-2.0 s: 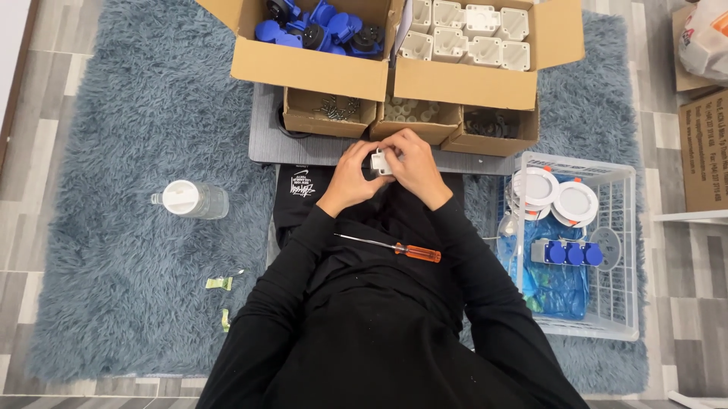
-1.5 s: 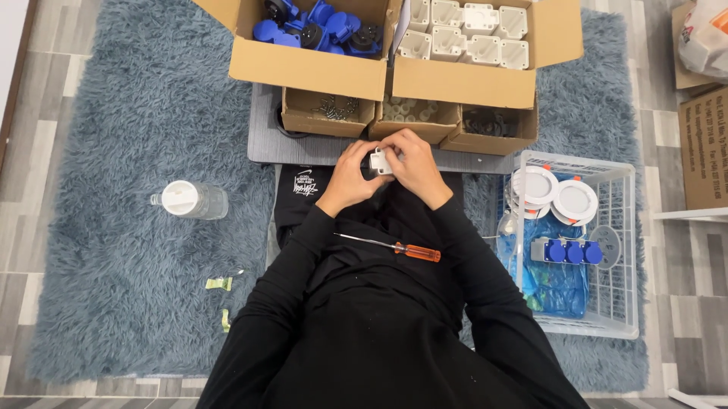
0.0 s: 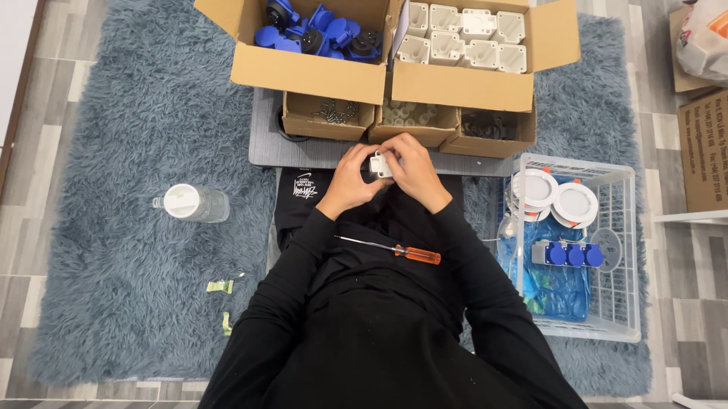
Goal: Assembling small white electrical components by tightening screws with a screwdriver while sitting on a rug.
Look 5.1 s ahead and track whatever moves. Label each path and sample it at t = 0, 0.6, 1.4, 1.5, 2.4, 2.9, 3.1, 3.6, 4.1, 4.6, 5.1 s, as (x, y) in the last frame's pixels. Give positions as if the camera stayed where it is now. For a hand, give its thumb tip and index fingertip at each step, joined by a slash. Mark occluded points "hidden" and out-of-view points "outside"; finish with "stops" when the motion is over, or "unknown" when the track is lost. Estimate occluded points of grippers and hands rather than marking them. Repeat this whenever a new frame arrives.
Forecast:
right hand: (387, 152)/(383, 151) (390, 152)/(384, 151) (399, 170)/(393, 170) stops

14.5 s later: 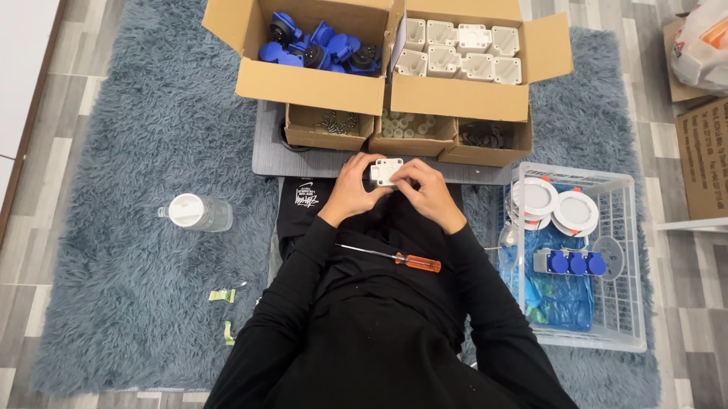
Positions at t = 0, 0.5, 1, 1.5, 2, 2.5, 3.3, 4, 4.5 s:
right hand: (398, 181)/(393, 181) (398, 181)/(392, 180) (398, 181)/(393, 181) (397, 181)/(393, 181) (398, 181)/(392, 180) (399, 181)/(393, 180) (400, 180)/(394, 179) (420, 178)/(417, 174) (419, 175)/(415, 172)

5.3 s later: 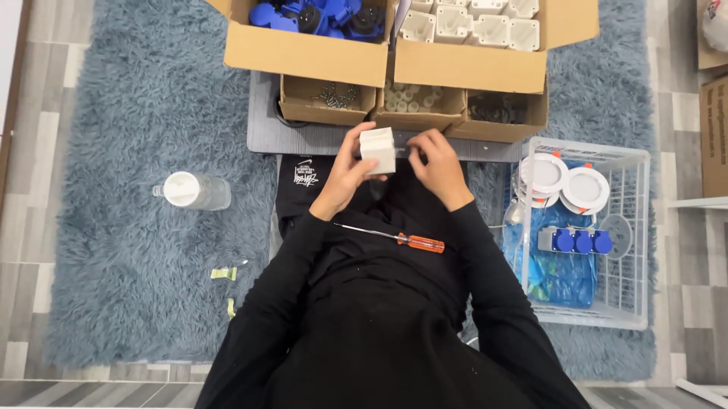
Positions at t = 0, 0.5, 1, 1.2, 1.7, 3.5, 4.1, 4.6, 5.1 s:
white plastic housing: (378, 151) (382, 155) (395, 166) (391, 171) (400, 165) hidden hidden outside outside
white socket with blue cap: (556, 240) (556, 240) (556, 240) (556, 240) (556, 240) (556, 240) (560, 234) (459, 172) (368, 149)
left hand: (378, 158)/(372, 124) (385, 180)/(380, 176) (387, 173)/(387, 134) (389, 178)/(391, 145) (390, 180)/(392, 137) (409, 241)/(418, 226) (405, 234)/(406, 216) (407, 174)/(412, 143) (366, 145)/(370, 134)
right hand: (416, 147)/(410, 144) (411, 150)/(409, 140) (396, 188)/(399, 155) (394, 195)/(399, 151) (403, 187)/(408, 153) (639, 222)/(664, 211) (546, 240)/(572, 224) (443, 188)/(480, 160) (366, 162)/(375, 132)

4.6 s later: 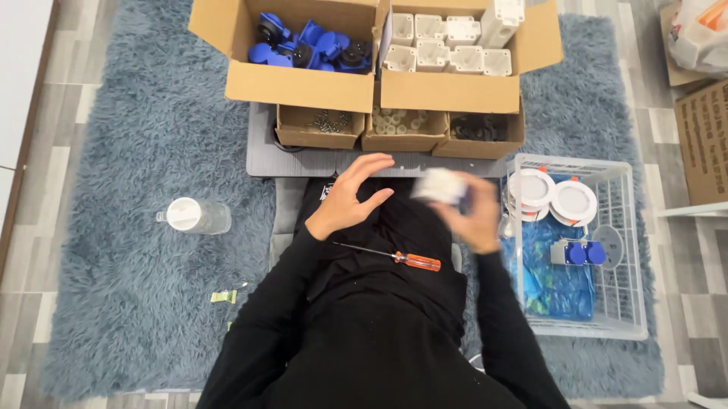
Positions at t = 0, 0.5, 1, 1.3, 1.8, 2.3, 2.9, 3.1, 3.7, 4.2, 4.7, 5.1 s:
white socket with blue cap: (441, 189) (356, 171) (358, 171) (359, 169) (359, 170) (360, 165) (371, 175) (367, 171) (358, 164) stops
orange-handled screwdriver: (399, 257) (399, 257) (399, 257) (399, 257) (399, 257) (399, 257) (399, 257) (399, 257) (397, 250) (443, 196) stops
left hand: (391, 191)/(394, 163) (355, 168)/(358, 157) (361, 168)/(364, 158) (359, 166)/(353, 159) (353, 169)/(360, 155) (371, 153)/(364, 145) (398, 134)/(392, 134) (380, 176)/(379, 159) (370, 171)/(368, 154) stops
right hand: (430, 205)/(461, 177) (357, 184)/(363, 156) (357, 184)/(364, 157) (356, 182)/(363, 155) (357, 183)/(365, 156) (357, 183)/(366, 156) (359, 184)/(368, 156) (362, 180)/(369, 151) (409, 261)/(406, 247) (467, 201)/(464, 193) (464, 195)/(460, 189) (453, 199)/(459, 187)

